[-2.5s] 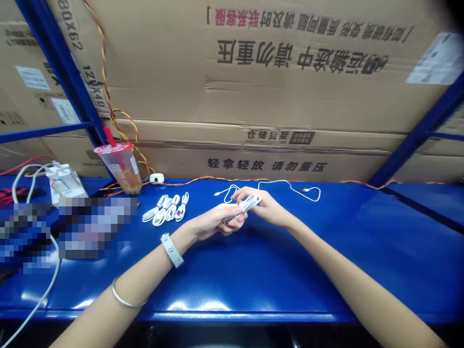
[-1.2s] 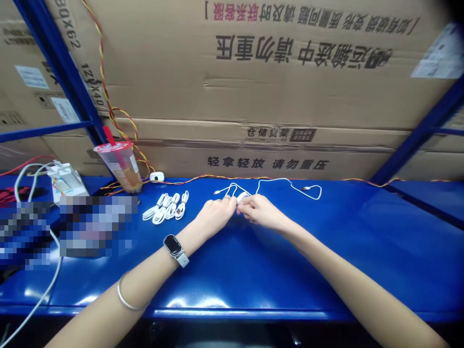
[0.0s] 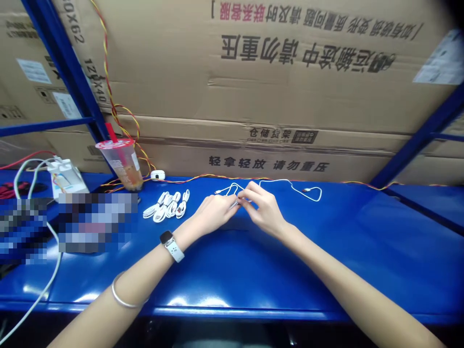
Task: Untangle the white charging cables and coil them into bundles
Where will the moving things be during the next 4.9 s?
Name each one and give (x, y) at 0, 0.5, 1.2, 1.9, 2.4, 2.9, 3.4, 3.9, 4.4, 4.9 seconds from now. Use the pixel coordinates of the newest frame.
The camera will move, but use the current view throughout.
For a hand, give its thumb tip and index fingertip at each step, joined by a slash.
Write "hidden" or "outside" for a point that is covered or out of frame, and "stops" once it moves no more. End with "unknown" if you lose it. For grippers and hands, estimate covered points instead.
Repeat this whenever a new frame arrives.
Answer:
white charging cable: (236, 200) (235, 203) (251, 213) (256, 216) (241, 179) (253, 188) (255, 189) (241, 194) (201, 185) (198, 193)
left hand: (238, 204)/(236, 205) (239, 206)/(232, 206) (236, 210)/(241, 210) (242, 217)/(241, 216) (236, 181)/(227, 191) (241, 191)/(242, 203) (245, 193)/(245, 204) (240, 189)/(242, 199) (202, 186)/(200, 192) (198, 194)/(192, 193)
right hand: (240, 198)/(238, 203) (240, 197)/(242, 204) (243, 211)/(246, 212) (240, 214)/(238, 208) (240, 194)/(237, 186) (240, 199)/(241, 196) (241, 198)/(240, 196) (241, 199)/(241, 188) (253, 197)/(248, 188) (258, 200)/(256, 202)

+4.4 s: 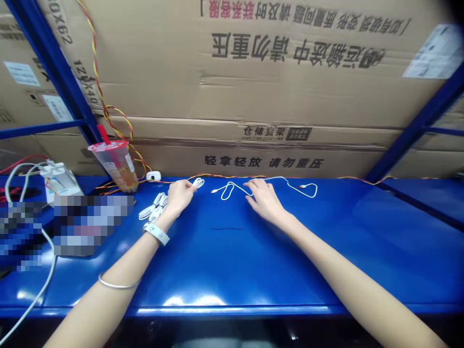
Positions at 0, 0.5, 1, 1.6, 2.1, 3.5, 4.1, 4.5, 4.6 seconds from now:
white charging cable: (196, 185) (192, 193) (191, 195) (187, 199) stops
white charging cable: (268, 179) (265, 182) (257, 185) (234, 190) (212, 192) (215, 194) (208, 191) (231, 199) (230, 202)
left hand: (198, 186)/(196, 192) (194, 194)/(189, 193) (215, 202)/(216, 204) (217, 196)/(218, 190) (215, 177)/(208, 183) (214, 181)/(215, 183) (206, 172)/(208, 176) (246, 201)/(241, 192) (251, 207)/(247, 202)
right hand: (249, 195)/(243, 187) (254, 198)/(253, 200) (251, 204)/(251, 207) (236, 198)/(237, 199) (232, 206)/(229, 197) (228, 209)/(230, 200) (249, 195)/(250, 199) (241, 191)/(244, 193) (236, 192)/(241, 193)

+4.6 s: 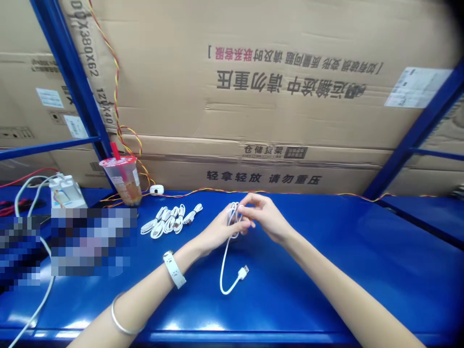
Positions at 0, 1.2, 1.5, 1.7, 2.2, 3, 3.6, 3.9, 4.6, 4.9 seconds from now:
white charging cable: (233, 219) (230, 218) (231, 222) (231, 223) (228, 232) (228, 228) (230, 223) (229, 227) (231, 219) (234, 217)
left hand: (252, 223)/(248, 218) (248, 228)/(242, 216) (249, 226)/(245, 216) (248, 228)/(240, 227) (246, 245)/(240, 245) (243, 237)/(239, 236) (246, 235)/(241, 231) (248, 241)/(241, 240) (235, 228)/(231, 233) (245, 228)/(244, 229)
right hand: (238, 208)/(243, 210) (235, 212)/(239, 215) (234, 216)/(235, 206) (235, 216)/(234, 212) (231, 224)/(232, 216) (232, 214)/(232, 223) (238, 227)/(230, 218) (236, 221)/(237, 225) (230, 225)/(230, 219) (237, 214)/(236, 214)

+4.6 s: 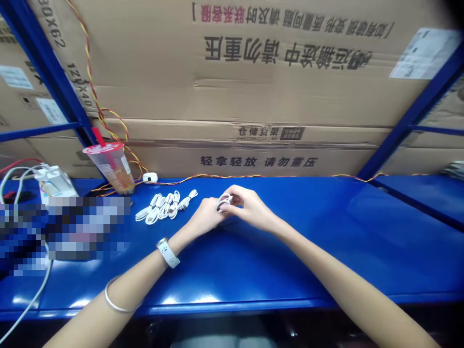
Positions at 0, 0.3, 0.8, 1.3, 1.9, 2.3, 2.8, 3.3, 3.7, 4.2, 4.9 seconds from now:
white charging cable: (224, 203) (227, 201) (226, 204) (227, 204) (230, 207) (232, 209) (208, 184) (220, 191) (229, 194) (242, 208) (230, 189)
thin black twist tie: hidden hidden hidden hidden hidden hidden (224, 228) (232, 200) (229, 201) (232, 201) (228, 196)
left hand: (229, 212)/(225, 217) (237, 211)/(237, 211) (237, 212)/(233, 213) (240, 210)/(228, 215) (230, 196)/(240, 220) (238, 204)/(235, 221) (209, 183)/(209, 194) (223, 190)/(220, 202) (229, 193)/(228, 208) (241, 208)/(233, 226) (231, 194)/(221, 205)
right hand: (222, 208)/(222, 203) (229, 198)/(229, 198) (228, 191)/(224, 195) (229, 194)/(235, 204) (232, 191)/(234, 197) (233, 195)/(236, 199) (233, 224)/(236, 226) (230, 192)/(235, 195) (227, 198)/(237, 194) (238, 197)/(225, 192) (229, 194)/(228, 199)

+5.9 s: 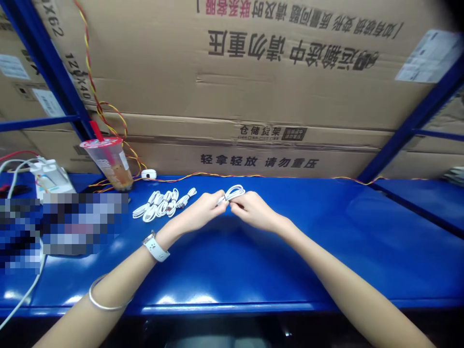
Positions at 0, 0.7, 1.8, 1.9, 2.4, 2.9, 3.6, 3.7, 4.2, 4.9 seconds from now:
white charging cable: (232, 194) (231, 194) (223, 187) (227, 193) (229, 206) (233, 206) (242, 211) (243, 212) (241, 208) (207, 181)
left hand: (229, 202)/(220, 208) (220, 202)/(220, 200) (224, 196)/(214, 209) (229, 202)/(216, 211) (231, 213)/(220, 221) (232, 209)/(223, 207) (229, 206)/(231, 201) (228, 206)/(233, 203) (227, 202)/(232, 199) (214, 179)/(213, 184)
right hand: (233, 205)/(238, 214) (227, 204)/(239, 209) (230, 188)/(233, 190) (228, 193)/(229, 183) (225, 202)/(230, 208) (228, 199)/(232, 199) (230, 202)/(231, 203) (228, 201)/(230, 205) (229, 197)/(231, 203) (230, 190)/(232, 193)

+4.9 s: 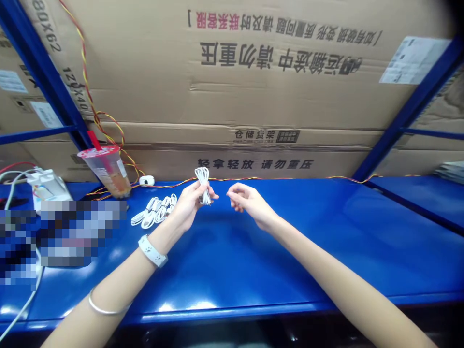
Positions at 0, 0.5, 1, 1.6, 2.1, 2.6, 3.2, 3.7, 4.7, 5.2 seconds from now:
white charging cable: (204, 186) (200, 189) (197, 195) hidden hidden hidden hidden hidden hidden hidden
left hand: (210, 184)/(210, 188) (205, 183)/(206, 189) (194, 200)/(192, 205) (200, 203)/(194, 198) (210, 198)/(205, 197) stops
right hand: (227, 194)/(229, 197) (225, 195)/(228, 197) (221, 216)/(226, 221) (206, 260)/(221, 261) (211, 273)/(220, 279) (213, 267)/(213, 277) (215, 268)/(213, 279) (213, 269)/(206, 281) (211, 264)/(208, 279) (212, 260)/(218, 271)

